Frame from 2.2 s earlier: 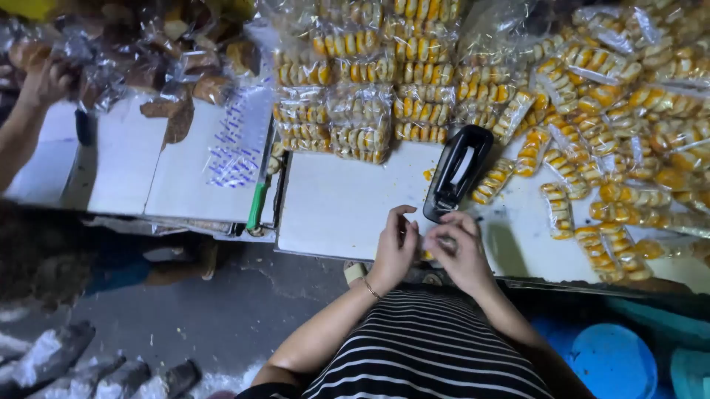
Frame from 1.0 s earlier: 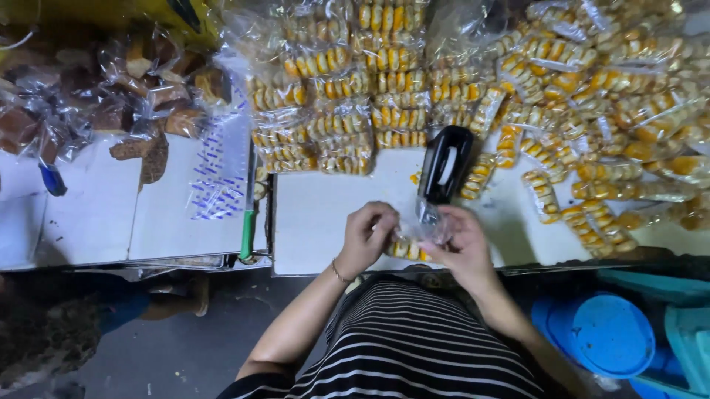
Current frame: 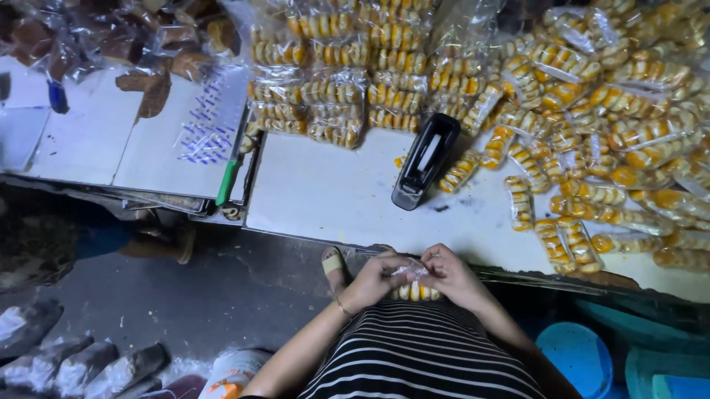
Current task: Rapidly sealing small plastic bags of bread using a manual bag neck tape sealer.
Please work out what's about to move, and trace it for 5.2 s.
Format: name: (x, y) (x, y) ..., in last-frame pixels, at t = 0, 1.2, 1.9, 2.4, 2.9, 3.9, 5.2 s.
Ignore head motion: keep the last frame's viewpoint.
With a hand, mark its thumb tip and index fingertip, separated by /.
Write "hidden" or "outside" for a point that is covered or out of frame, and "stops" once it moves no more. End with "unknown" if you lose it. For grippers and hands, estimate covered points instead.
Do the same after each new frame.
clear bag of yellow pastries: (415, 288) (357, 225) (434, 215) hidden hidden hidden hidden
clear bag of yellow pastries: (335, 130) (335, 130) (331, 129) (411, 230) (411, 281) (335, 260) (400, 243)
left hand: (415, 277)/(416, 265) (356, 207)/(354, 198) (326, 118)/(312, 108) (387, 197)/(384, 205) (412, 273)/(406, 266) (327, 252)/(335, 234) (384, 222)/(385, 208)
right hand: (415, 282)/(421, 259) (418, 213)/(424, 214) (434, 229)/(445, 233) (408, 240)/(420, 207) (410, 269)/(414, 256) (340, 254)/(339, 243) (396, 235)/(401, 238)

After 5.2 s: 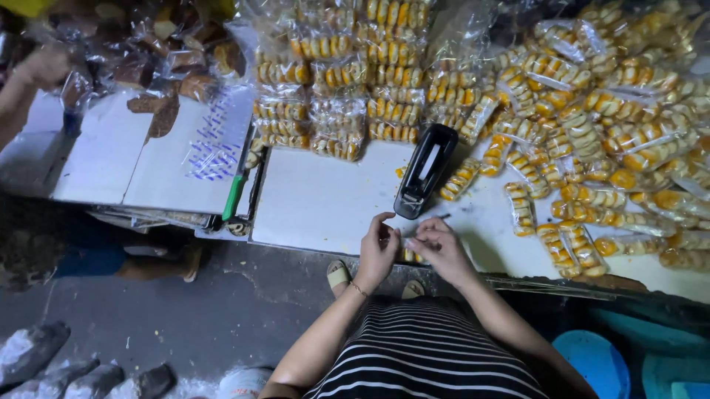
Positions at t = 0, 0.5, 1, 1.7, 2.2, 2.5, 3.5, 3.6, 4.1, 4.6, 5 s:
clear bag of yellow pastries: (336, 145) (336, 145) (356, 157) (397, 266) (426, 297) (422, 299) (349, 230) (346, 225) (340, 212) hidden hidden
clear bag of yellow pastries: hidden hidden hidden hidden hidden hidden hidden hidden hidden (354, 168) (410, 259)
left hand: (395, 232)/(395, 218) (399, 241)/(412, 233) (348, 155)/(349, 166) (396, 258)/(394, 256) (425, 290)/(421, 284) (424, 288)/(424, 281) (348, 217)/(346, 212) (342, 214)/(342, 208) (323, 171)/(339, 167) (331, 163)/(332, 162) (415, 238)/(415, 242)
right hand: (407, 245)/(412, 248) (414, 241)/(409, 225) (395, 197)/(416, 175) (411, 243)/(412, 231) (437, 272)/(437, 267) (428, 287)/(430, 271) (423, 221)/(429, 224) (395, 224)/(397, 221) (344, 225)/(355, 208) (370, 222)/(407, 183) (414, 267)/(417, 265)

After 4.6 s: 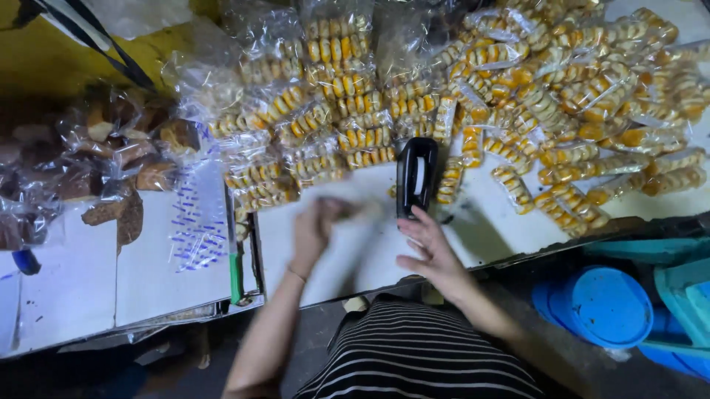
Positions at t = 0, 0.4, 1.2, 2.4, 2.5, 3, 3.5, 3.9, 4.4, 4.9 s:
clear bag of yellow pastries: (353, 209) (444, 281) (450, 317) (403, 265) (408, 263) (461, 258) (534, 193) hidden hidden hidden
clear bag of yellow pastries: hidden hidden (370, 199) (370, 199) (370, 199) (370, 199) (370, 199) (371, 194) (379, 243) (374, 234)
left hand: (330, 213)/(330, 211) (440, 259)/(441, 262) (438, 319)/(434, 313) (391, 247)/(388, 237) (394, 246)/(390, 237) (458, 256)/(458, 256) (354, 225)/(330, 215) (357, 190)/(356, 192) (360, 238)/(372, 219) (350, 214)/(367, 209)
right hand: (395, 262)/(414, 209) (451, 288)/(451, 284) (445, 311)/(446, 311) (428, 233)/(432, 241) (431, 237)/(435, 244) (462, 253)/(448, 237) (525, 200)/(546, 188) (457, 195)/(453, 184) (379, 217)/(386, 220) (453, 219)/(453, 192)

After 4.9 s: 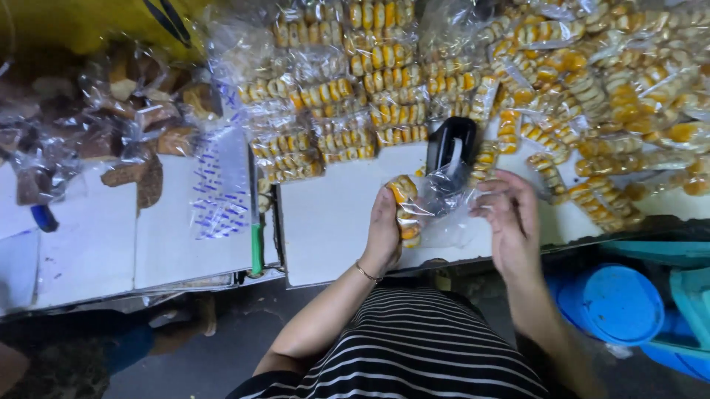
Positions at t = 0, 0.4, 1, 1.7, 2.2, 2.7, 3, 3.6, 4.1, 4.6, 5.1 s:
clear bag of yellow pastries: (408, 211) (467, 227) (514, 246) (444, 224) (397, 244) (447, 258) (455, 278) (465, 271) (443, 256) (407, 228) hidden
left hand: (386, 188)/(402, 184) (437, 201)/(450, 188) (493, 225)/(493, 195) (417, 199)/(415, 202) (417, 223)/(415, 217) (446, 250)/(450, 243) (456, 272)/(450, 255) (445, 255)/(438, 250) (428, 239)/(420, 229) (395, 185)/(403, 179) (347, 139)/(329, 117)
right hand: (501, 197)/(501, 170) (529, 235)/(527, 231) (518, 242)/(518, 217) (469, 199)/(463, 201) (408, 247)/(409, 241) (456, 229)/(450, 225) (469, 268)/(456, 258) (449, 204)/(455, 187) (446, 230)/(447, 226) (402, 239)/(409, 219) (433, 189)/(454, 147)

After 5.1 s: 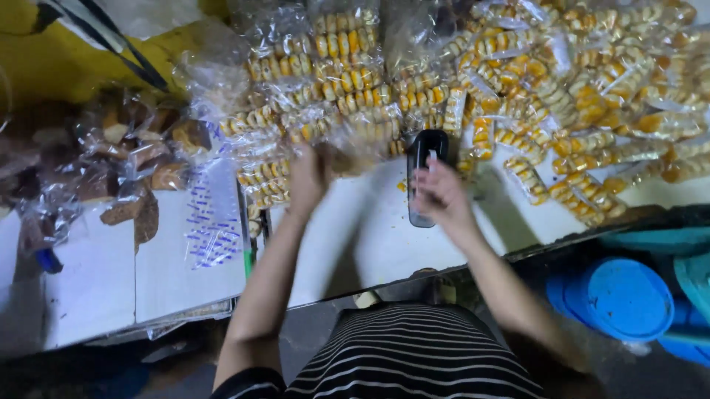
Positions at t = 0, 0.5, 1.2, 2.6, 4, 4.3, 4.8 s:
clear bag of yellow pastries: (353, 155) (452, 282) (463, 297) (394, 261) hidden hidden hidden
clear bag of yellow pastries: hidden hidden hidden hidden (477, 280) (459, 296) (432, 288)
left hand: (330, 161)/(310, 142) (446, 254)/(450, 264) (462, 299)/(442, 280) (386, 250)/(388, 255) (475, 279)/(476, 274) (462, 283)/(462, 279) (418, 275)/(416, 260)
right hand: (415, 201)/(431, 160) (455, 278)/(457, 272) (465, 290)/(452, 281) (391, 238)/(395, 220) (469, 251)/(464, 239) (461, 284)/(458, 269) (423, 268)/(440, 273)

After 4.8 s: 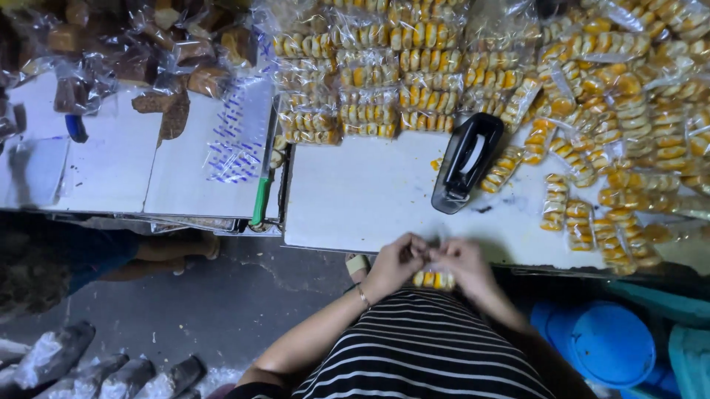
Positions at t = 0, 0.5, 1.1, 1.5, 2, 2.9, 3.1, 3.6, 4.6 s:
clear bag of yellow pastries: (433, 278) (404, 230) (421, 217) hidden hidden hidden hidden hidden hidden
clear bag of yellow pastries: hidden hidden hidden (409, 141) (471, 279) (428, 278) (409, 243) (393, 225) hidden
left hand: (425, 262)/(427, 246) (394, 211)/(399, 196) (394, 150)/(380, 138) (384, 142)/(383, 136) (479, 255)/(477, 260) (427, 260)/(421, 268) (397, 228)/(399, 212) (384, 207)/(387, 193) (364, 166)/(361, 173)
right hand: (430, 257)/(445, 266) (462, 214)/(468, 215) (429, 213)/(434, 202) (448, 208)/(467, 171) (475, 270)/(490, 275) (432, 260)/(438, 272) (455, 200)/(468, 201) (424, 225)/(425, 223) (427, 243)/(458, 196)

